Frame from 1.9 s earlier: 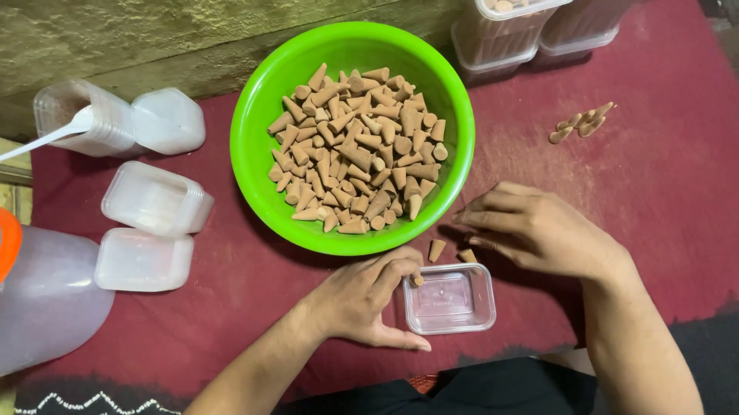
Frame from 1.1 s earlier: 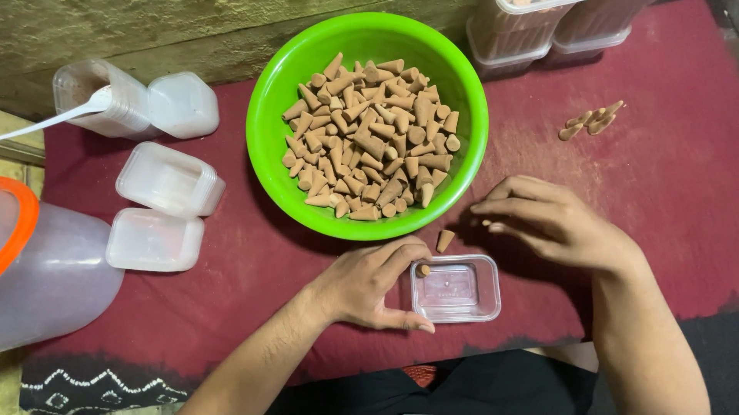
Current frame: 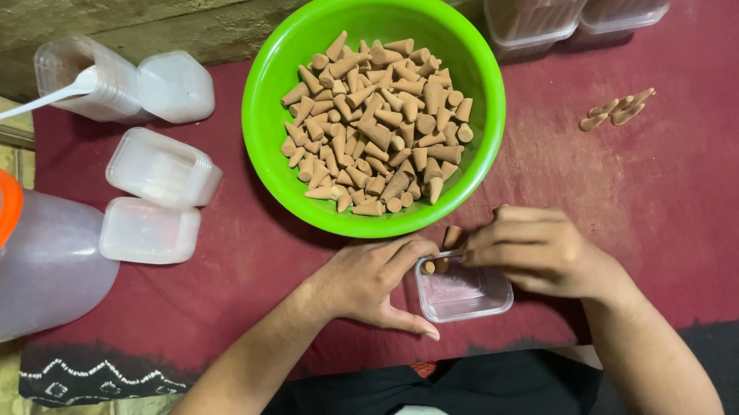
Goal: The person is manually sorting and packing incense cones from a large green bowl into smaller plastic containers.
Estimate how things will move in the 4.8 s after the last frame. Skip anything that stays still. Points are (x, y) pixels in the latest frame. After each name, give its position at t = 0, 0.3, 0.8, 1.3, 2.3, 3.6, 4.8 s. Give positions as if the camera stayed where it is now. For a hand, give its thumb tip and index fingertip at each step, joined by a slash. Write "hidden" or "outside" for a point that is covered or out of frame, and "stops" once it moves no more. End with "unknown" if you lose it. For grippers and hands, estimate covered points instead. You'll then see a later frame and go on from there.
brown incense cone: (451, 236) (449, 236) (457, 250) (465, 265) (454, 262) stops
brown incense cone: (502, 216) (502, 216) (502, 216) (502, 216) (502, 216) (502, 216) (478, 270)
right hand: (484, 263)/(469, 258) (474, 239)/(449, 239) (471, 225)/(457, 219) (483, 283)/(469, 276) (507, 237)/(489, 215) (504, 263)/(491, 259) (486, 286)/(497, 274)

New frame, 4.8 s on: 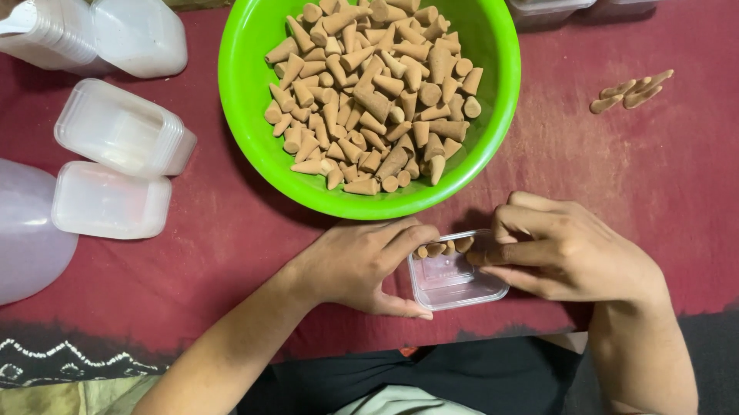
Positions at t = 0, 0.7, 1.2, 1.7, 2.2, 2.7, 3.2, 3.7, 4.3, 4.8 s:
brown incense cone: hidden hidden hidden hidden hidden hidden (404, 251) (406, 242) (424, 261) (450, 272)
left hand: (431, 318)/(434, 236) (420, 331)/(429, 239) (389, 286)/(370, 256) (344, 237)/(337, 218) (320, 210)/(313, 202) (323, 203)/(314, 191) (382, 270)/(378, 263) (400, 258)/(404, 252) (410, 277)/(414, 277) (403, 307)/(399, 271)
right hand: (486, 276)/(498, 263) (498, 277)/(486, 257) (440, 216)/(425, 191) (420, 154)/(430, 138) (413, 135)/(422, 129) (416, 130)/(416, 126) (420, 272)/(410, 241) (476, 271)/(475, 277) (441, 280)/(437, 265) (462, 294)/(451, 279)

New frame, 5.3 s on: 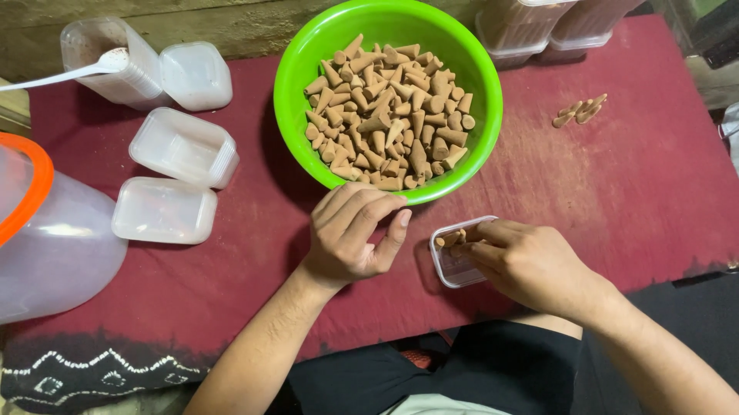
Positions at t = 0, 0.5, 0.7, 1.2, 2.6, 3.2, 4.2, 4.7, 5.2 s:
brown incense cone: hidden hidden hidden hidden (404, 207) (438, 240) (444, 256) (443, 256) hidden
brown incense cone: hidden hidden hidden hidden (557, 166) (524, 209) (517, 214) (518, 217) (520, 271)
brown incense cone: hidden hidden hidden hidden (527, 181) (510, 208) (505, 211) (504, 212) (494, 269)
left hand: (407, 210)/(409, 201) (358, 166)/(360, 164) (356, 163)/(354, 160) (361, 168)/(358, 159) (405, 224)/(394, 215) (459, 245)/(466, 232) (469, 252)/(477, 245) (464, 254)/(478, 240) (493, 267)/(487, 244)
right hand: (472, 250)/(471, 254) (441, 133)/(430, 132) (419, 125)/(401, 105) (421, 119)/(426, 123) (537, 183)/(541, 165) (514, 210)/(523, 202) (521, 210)/(523, 202) (520, 212)/(524, 204) (509, 273)/(524, 251)

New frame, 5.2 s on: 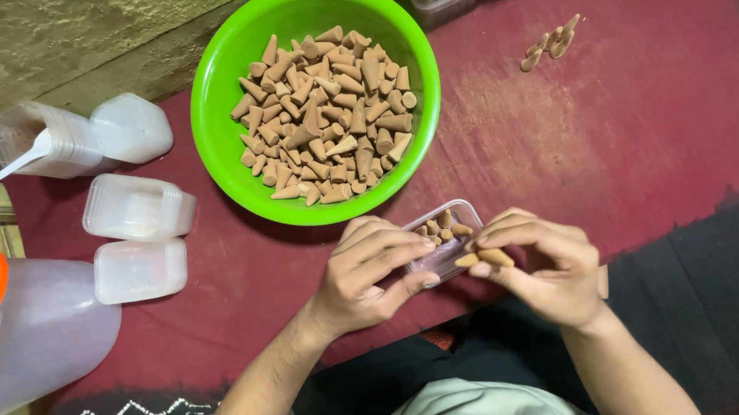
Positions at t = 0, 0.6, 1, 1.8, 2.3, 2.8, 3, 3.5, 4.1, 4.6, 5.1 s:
brown incense cone: (495, 257) (472, 240) (458, 245) (477, 268) stops
brown incense cone: (466, 261) hidden hidden hidden (463, 282) stops
brown incense cone: hidden hidden hidden hidden hidden hidden hidden hidden hidden (439, 210) (426, 222)
left hand: (440, 275)/(430, 251) (415, 266)/(426, 265) (427, 261)/(438, 257) (449, 261)/(456, 261) (342, 188)/(344, 172) (324, 136)/(346, 101) (312, 137)/(334, 115) (324, 133)/(327, 124) (368, 120)/(378, 94) (427, 221)/(438, 194) (423, 232)/(427, 211)
right hand: (470, 271)/(481, 245) (474, 246)/(483, 227) (469, 250)/(469, 235) (508, 210)/(510, 206) (504, 217)/(503, 219) (516, 216)/(511, 217) (518, 216)/(513, 214) (523, 211)/(518, 210) (527, 211)/(521, 208) (465, 289)/(466, 190) (486, 312)/(475, 210)

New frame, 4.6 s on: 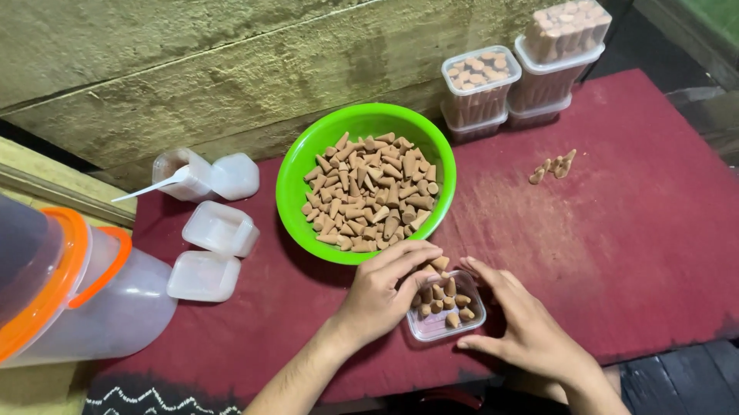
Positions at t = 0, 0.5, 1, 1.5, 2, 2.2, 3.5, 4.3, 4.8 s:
brown incense cone: (439, 264) (432, 279) (437, 262) (460, 275) (445, 337) (443, 337) (424, 337) stops
brown incense cone: hidden hidden hidden (440, 259) (436, 267) (434, 268) (434, 276) (440, 280) (448, 284)
left hand: (428, 270)/(438, 249) (428, 285)/(433, 269) (441, 269)/(441, 250) (439, 259)/(445, 247) (427, 265)/(433, 266) (427, 265)/(435, 269) (431, 269)/(437, 264) (436, 272)/(440, 255) (430, 269)/(436, 251)
right hand: (458, 347)/(467, 259) (474, 374)/(475, 279) (446, 280)/(447, 264) (470, 279)/(467, 275) (449, 343)/(445, 336) (444, 344)/(446, 344) (426, 342)/(417, 335) (455, 289)/(459, 272) (456, 287)/(451, 280)

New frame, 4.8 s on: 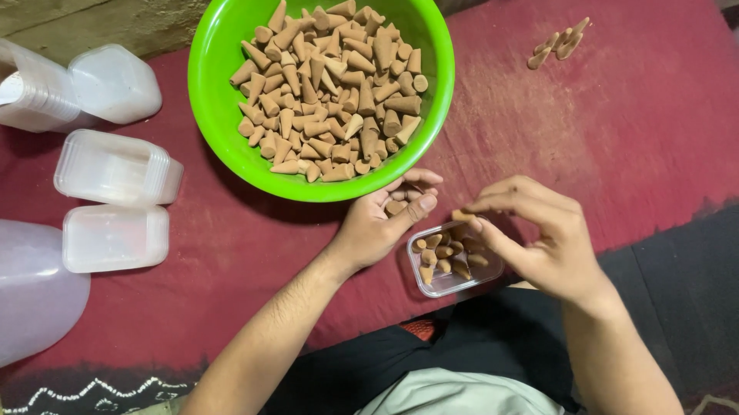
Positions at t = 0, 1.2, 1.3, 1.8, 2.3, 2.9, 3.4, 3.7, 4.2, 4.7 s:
brown incense cone: (462, 216) (475, 253) (475, 256) (474, 252) (489, 251) (460, 248) (457, 251) (456, 250) hidden hidden
brown incense cone: (396, 207) (417, 199) (417, 198) (415, 197) (414, 196) (413, 196) (412, 195) (412, 195) (433, 206) (441, 214)
left hand: (432, 198)/(436, 172) (437, 209)/(427, 185) (437, 207)/(426, 181) (437, 206)/(426, 186) (433, 203)/(425, 189) (431, 203)/(427, 189) (430, 200)/(425, 189) (429, 199)/(421, 184) (442, 219)/(437, 187) (446, 231)/(443, 178)
right hand: (471, 218)/(467, 211) (486, 275)/(482, 255) (492, 275)/(488, 259) (489, 269)/(482, 255) (490, 266)/(500, 256) (482, 264)/(469, 256) (477, 260)/(491, 273) (476, 259)/(479, 262) (451, 224)/(447, 202) (453, 227)/(453, 219)

